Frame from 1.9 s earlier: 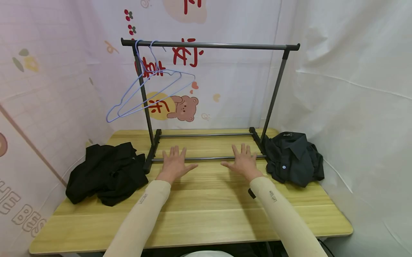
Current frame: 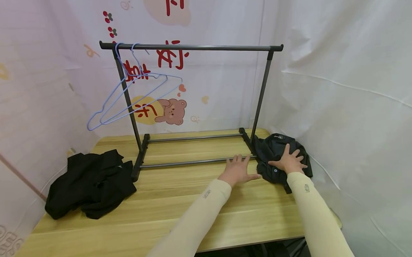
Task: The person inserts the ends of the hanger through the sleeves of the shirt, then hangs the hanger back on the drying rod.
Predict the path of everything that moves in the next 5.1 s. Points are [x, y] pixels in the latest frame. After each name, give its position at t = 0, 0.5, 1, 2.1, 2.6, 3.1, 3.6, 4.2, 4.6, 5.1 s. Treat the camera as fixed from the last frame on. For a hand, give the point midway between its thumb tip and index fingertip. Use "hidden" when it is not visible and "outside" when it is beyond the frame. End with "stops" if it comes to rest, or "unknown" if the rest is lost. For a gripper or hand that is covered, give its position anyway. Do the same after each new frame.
dark gray button-up shirt: [281, 158] [282, 160] [268, 146] [187, 124] [178, 133] [185, 166] [186, 165] [188, 165] [189, 165] [187, 161]
left hand: [256, 166] [253, 168] [244, 161] [185, 109] [175, 121] [170, 173] [160, 161] [171, 159] [176, 156] [177, 138]
right hand: [281, 154] [286, 158] [268, 140] [194, 105] [189, 111] [194, 168] [206, 150] [202, 155] [202, 156] [205, 148]

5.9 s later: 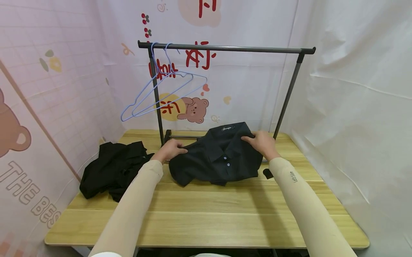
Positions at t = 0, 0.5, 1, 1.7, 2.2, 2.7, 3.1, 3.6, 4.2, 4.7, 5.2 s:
dark gray button-up shirt: [218, 155] [219, 146] [213, 145] [208, 166] stops
left hand: [185, 152] [178, 127] [168, 115] [167, 163] [173, 155] [173, 145] [171, 143] [176, 147] [176, 146] [172, 144] [181, 155]
right hand: [248, 141] [256, 131] [247, 135] [238, 167] [239, 157] [239, 148] [236, 146] [226, 138] [215, 130] [210, 127] [195, 119]

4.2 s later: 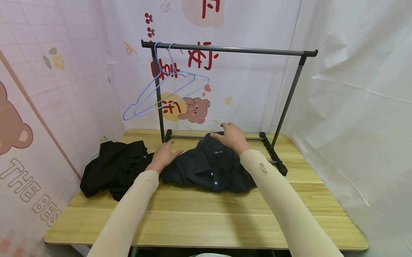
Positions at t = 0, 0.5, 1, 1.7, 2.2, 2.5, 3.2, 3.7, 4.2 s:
left hand: [177, 145] [173, 144] [182, 155] [185, 162] [185, 162] [185, 163] [185, 161] [180, 150] [177, 142]
right hand: [217, 131] [212, 128] [197, 119] [181, 107] [173, 106] [169, 107] [168, 105] [184, 107] [209, 121]

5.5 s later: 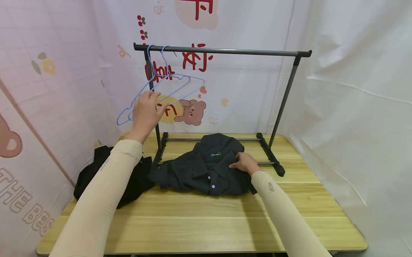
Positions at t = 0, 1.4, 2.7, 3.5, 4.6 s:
light blue wire hanger: [167, 90] [177, 81] [182, 136] [183, 153] [200, 155]
left hand: [164, 99] [163, 69] [175, 122] [176, 143] [194, 145]
right hand: [234, 162] [234, 162] [234, 163] [233, 161] [225, 152]

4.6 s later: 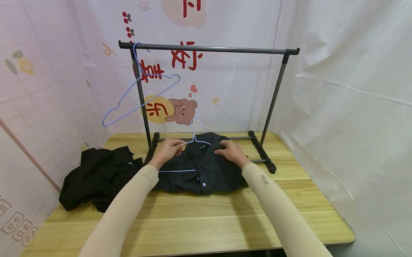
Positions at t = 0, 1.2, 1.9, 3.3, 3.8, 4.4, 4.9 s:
dark gray button-up shirt: [202, 166] [205, 165] [204, 164] [199, 152] [199, 151] [199, 156] [204, 158]
light blue wire hanger: [191, 156] [197, 153] [198, 152] [171, 134] [169, 135] [174, 140] [188, 141]
left hand: [185, 146] [195, 145] [204, 139] [176, 122] [174, 126] [180, 130] [196, 133]
right hand: [217, 151] [210, 147] [209, 147] [256, 142] [281, 144] [275, 141] [213, 131]

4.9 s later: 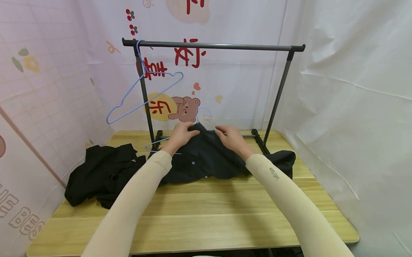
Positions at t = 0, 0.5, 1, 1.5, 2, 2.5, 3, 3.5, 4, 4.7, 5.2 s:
light blue wire hanger: [191, 139] [201, 144] [212, 144] [216, 142] [217, 140] [219, 139] [220, 140] [221, 140] [219, 138] [223, 135] [221, 135]
left hand: [199, 131] [206, 136] [180, 131] [163, 139] [187, 146] [188, 144] [174, 138] [171, 135] [187, 133] [191, 126] [192, 133]
right hand: [216, 129] [209, 135] [220, 133] [223, 132] [223, 130] [223, 129] [226, 130] [226, 130] [224, 130] [229, 127] [225, 127]

